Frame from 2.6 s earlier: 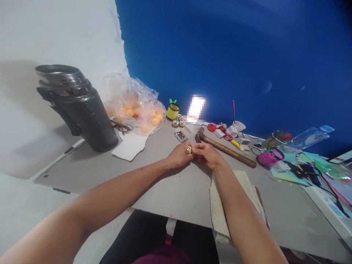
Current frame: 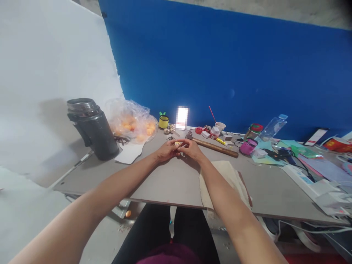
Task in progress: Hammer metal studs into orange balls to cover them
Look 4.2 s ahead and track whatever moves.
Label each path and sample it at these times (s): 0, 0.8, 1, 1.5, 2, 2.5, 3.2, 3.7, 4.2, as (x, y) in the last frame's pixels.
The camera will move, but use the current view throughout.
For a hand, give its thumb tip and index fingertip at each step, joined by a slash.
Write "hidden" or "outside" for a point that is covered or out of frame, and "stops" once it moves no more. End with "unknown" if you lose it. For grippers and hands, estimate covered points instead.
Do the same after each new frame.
orange ball with metal studs: (177, 144) (174, 146) (174, 146) (175, 147) (174, 149) (174, 149) (172, 143) stops
left hand: (183, 145)/(186, 142) (178, 149)/(182, 145) (177, 148)/(181, 146) (178, 147)/(182, 145) (176, 144)/(178, 144) (176, 144)/(177, 144) (177, 145)/(174, 140) (177, 146)/(175, 141) (175, 149)/(174, 141)
right hand: (178, 150)/(176, 142) (176, 148)/(174, 146) (175, 148)/(174, 146) (175, 150)/(174, 145) (188, 137)/(188, 143) (192, 124)/(191, 131) (186, 145)/(186, 150) (192, 140)/(196, 138) (192, 135)/(195, 138)

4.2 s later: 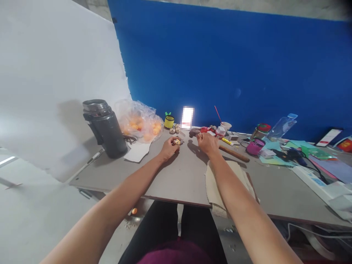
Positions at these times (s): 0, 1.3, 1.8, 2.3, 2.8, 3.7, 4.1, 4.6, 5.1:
claw hammer with wooden handle: (219, 146) (207, 143) (207, 145) (206, 144) (204, 145) (205, 144) (202, 145) (202, 144) (220, 147)
right hand: (197, 135)/(200, 137) (190, 135)/(194, 137) (190, 136)/(193, 139) (190, 135)/(193, 138) (189, 136)/(192, 139) (190, 136)/(192, 138) (187, 136)/(191, 139) (186, 137)/(189, 138) (204, 132)/(207, 135)

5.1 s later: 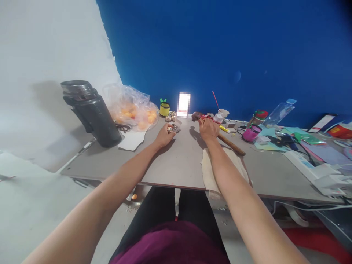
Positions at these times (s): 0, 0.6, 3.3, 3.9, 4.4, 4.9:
orange ball with metal studs: (169, 130) (171, 131) hidden (172, 131) (177, 128) (177, 131)
right hand: (200, 120)/(204, 122) (195, 129)/(198, 130) (171, 123)/(170, 122) (180, 129)/(183, 131) (184, 126)/(186, 129) (182, 128)/(182, 131)

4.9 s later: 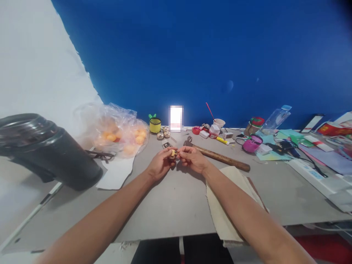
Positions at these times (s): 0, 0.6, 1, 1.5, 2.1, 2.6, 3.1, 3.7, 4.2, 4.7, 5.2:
left hand: (174, 151)/(176, 150) (170, 151)/(174, 151) (172, 152)/(175, 151) (182, 159)/(178, 153) (180, 162)/(176, 158) (181, 160)/(179, 156) (178, 161)/(179, 154) (177, 165)/(177, 159) stops

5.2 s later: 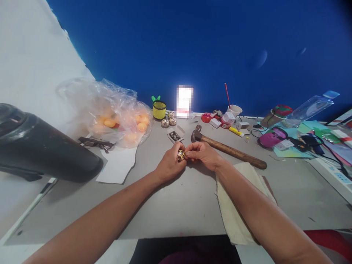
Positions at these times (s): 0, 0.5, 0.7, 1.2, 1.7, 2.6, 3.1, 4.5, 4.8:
left hand: (185, 159)/(184, 154) (185, 161)/(187, 147) (185, 161)/(187, 148) (186, 161)/(187, 147) (186, 161)/(187, 148) (185, 155)/(186, 144) (186, 157)/(186, 146) (185, 157)/(190, 156) (186, 159)/(189, 153)
right hand: (184, 155)/(186, 155) (185, 156)/(187, 157) (185, 156)/(187, 157) (185, 155)/(188, 157) (184, 156)/(187, 157) (181, 155)/(186, 156) (182, 154)/(186, 154) (201, 140)/(200, 135) (200, 140)/(201, 136)

